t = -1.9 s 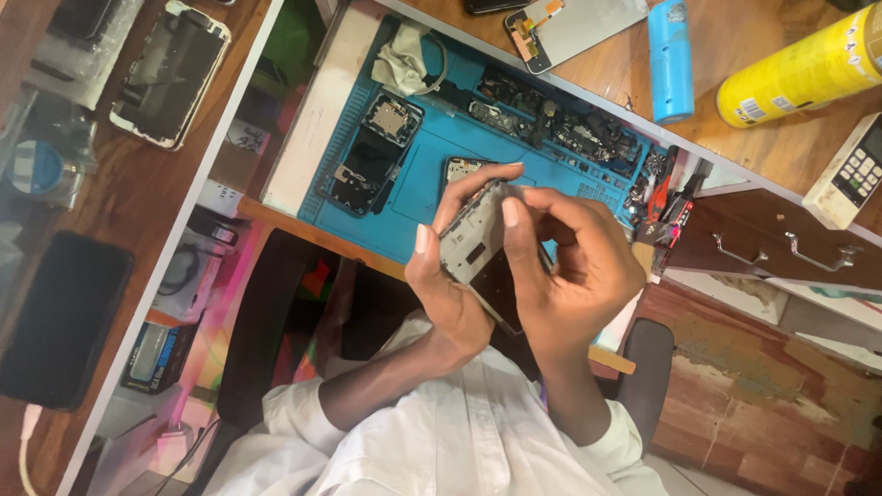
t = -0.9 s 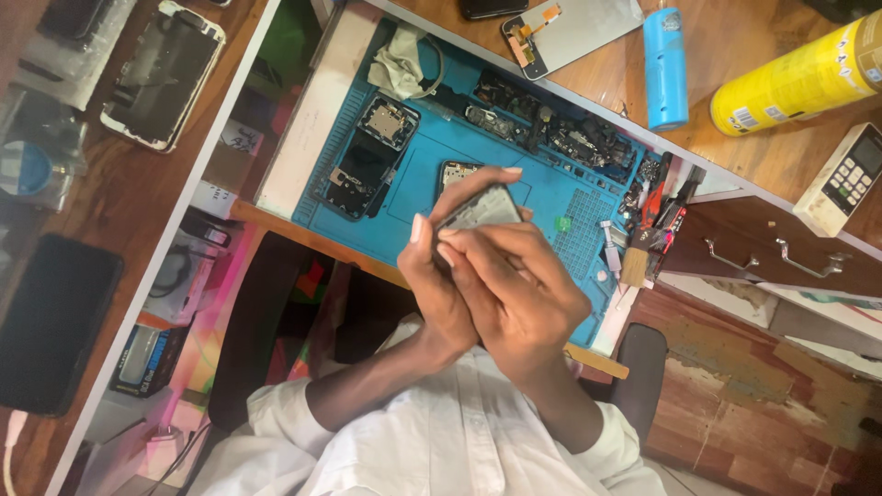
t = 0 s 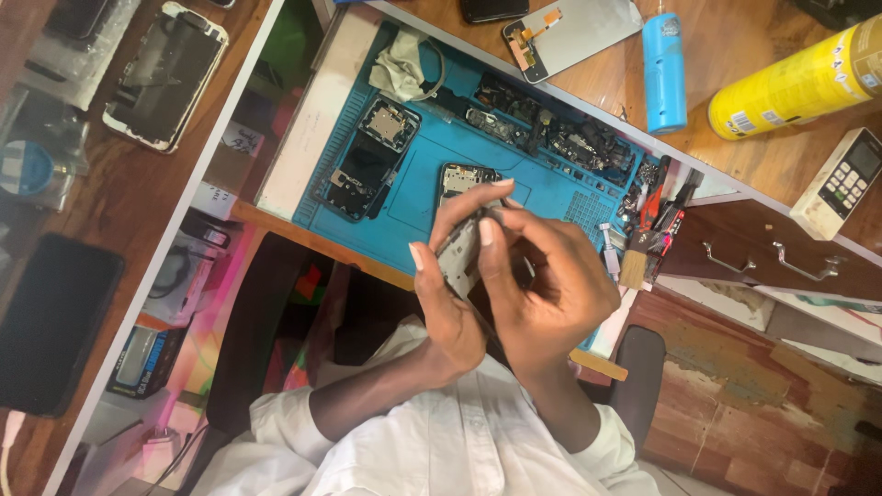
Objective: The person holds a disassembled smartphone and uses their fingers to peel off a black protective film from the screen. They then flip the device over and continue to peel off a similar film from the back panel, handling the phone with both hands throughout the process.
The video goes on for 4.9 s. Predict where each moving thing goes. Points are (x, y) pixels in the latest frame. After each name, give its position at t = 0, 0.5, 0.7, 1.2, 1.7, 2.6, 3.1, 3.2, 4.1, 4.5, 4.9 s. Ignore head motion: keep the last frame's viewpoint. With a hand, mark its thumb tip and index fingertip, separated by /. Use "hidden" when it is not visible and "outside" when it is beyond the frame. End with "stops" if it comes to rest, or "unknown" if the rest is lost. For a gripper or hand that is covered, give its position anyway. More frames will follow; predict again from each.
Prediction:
left hand: (407, 242)/(498, 197) (393, 224)/(490, 190) (375, 215)/(482, 177) (372, 190)/(474, 148) (392, 214)/(475, 162) (400, 221)/(481, 183) (411, 218)/(483, 185) (428, 215)/(488, 187) (455, 214)/(495, 199) (457, 218)/(501, 200) (422, 178)/(498, 182)
right hand: (488, 226)/(509, 211) (495, 232)/(510, 209) (609, 204)/(601, 188) (712, 235)/(699, 242) (550, 215)/(532, 208) (487, 216)/(505, 194) (488, 214)/(505, 194) (486, 214)/(503, 197) (460, 241)/(476, 226) (458, 248)/(469, 228) (478, 229)/(489, 201)

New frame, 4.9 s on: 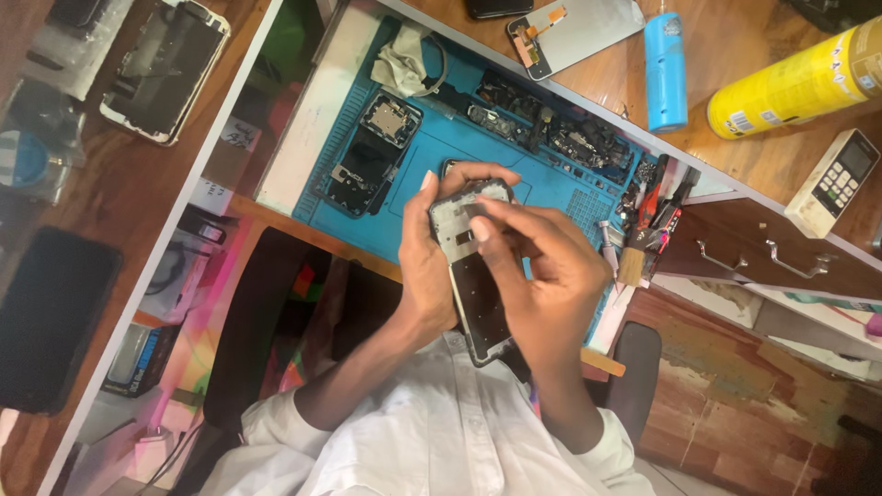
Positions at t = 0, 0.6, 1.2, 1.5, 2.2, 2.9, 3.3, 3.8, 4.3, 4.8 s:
black and silver smartphone frame: (477, 273) (477, 282) (479, 290) (485, 290) (418, 236) (478, 271) (480, 275) (476, 275) (471, 263) (478, 239)
left hand: (425, 174)/(501, 179) (439, 173)/(515, 185) (446, 174)/(504, 195) (462, 163)/(522, 177) (477, 255)/(344, 159) (398, 187)/(503, 167) (415, 186)/(514, 173) (428, 182)/(505, 189) (427, 162)/(504, 182) (419, 127)/(504, 153)
right hand: (482, 225)/(493, 197) (458, 231)/(466, 208) (458, 275)/(456, 254) (535, 217)/(540, 209) (536, 217)/(537, 205) (473, 211)/(486, 180) (470, 211)/(484, 183) (466, 203)/(476, 182) (458, 246)/(457, 224) (461, 288)/(459, 266)

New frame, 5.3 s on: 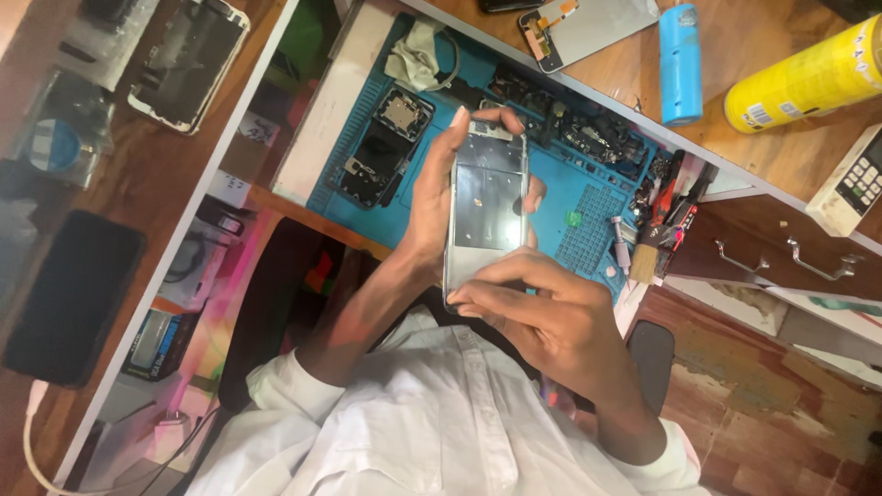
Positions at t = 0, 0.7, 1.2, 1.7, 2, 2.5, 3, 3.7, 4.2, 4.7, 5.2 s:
black and silver smartphone frame: (487, 216) (485, 219) (490, 225) (476, 225) (484, 226) (480, 220) (478, 201) (480, 199) (484, 225) (471, 245) (494, 252)
left hand: (456, 104)/(519, 127) (434, 105)/(524, 128) (435, 112)/(528, 134) (435, 114)/(519, 135) (442, 119)/(525, 145) (447, 117)/(519, 125) (444, 105)/(503, 109) (454, 103)/(500, 106) (469, 123)/(520, 122) (453, 147)/(508, 146) (452, 186)/(514, 154)
right hand: (473, 315)/(460, 293) (463, 268)/(470, 243) (482, 222)/(493, 198) (463, 264)/(463, 240) (464, 242)/(473, 212) (459, 239)/(467, 217) (444, 285)/(445, 261) (461, 293)/(451, 275) (497, 327)/(491, 306) (565, 214)/(561, 203) (545, 211)/(562, 185)

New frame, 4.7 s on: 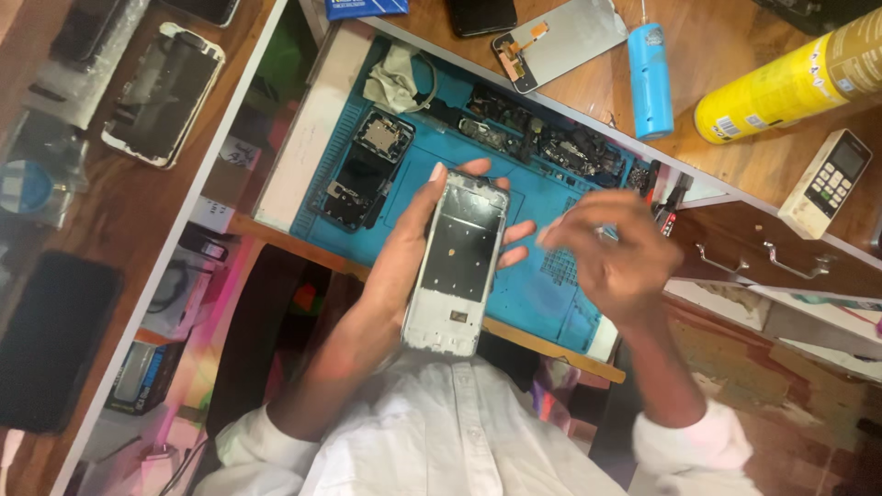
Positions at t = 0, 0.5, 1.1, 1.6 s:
black and silver smartphone frame: (456, 263) (479, 272) (488, 279) (485, 276)
left hand: (434, 168)/(488, 163) (433, 211)/(494, 174) (455, 235)/(497, 190) (446, 240)/(492, 191)
right hand: (547, 229)/(542, 219) (528, 228)/(542, 201) (527, 218)/(540, 203) (515, 231)/(531, 215)

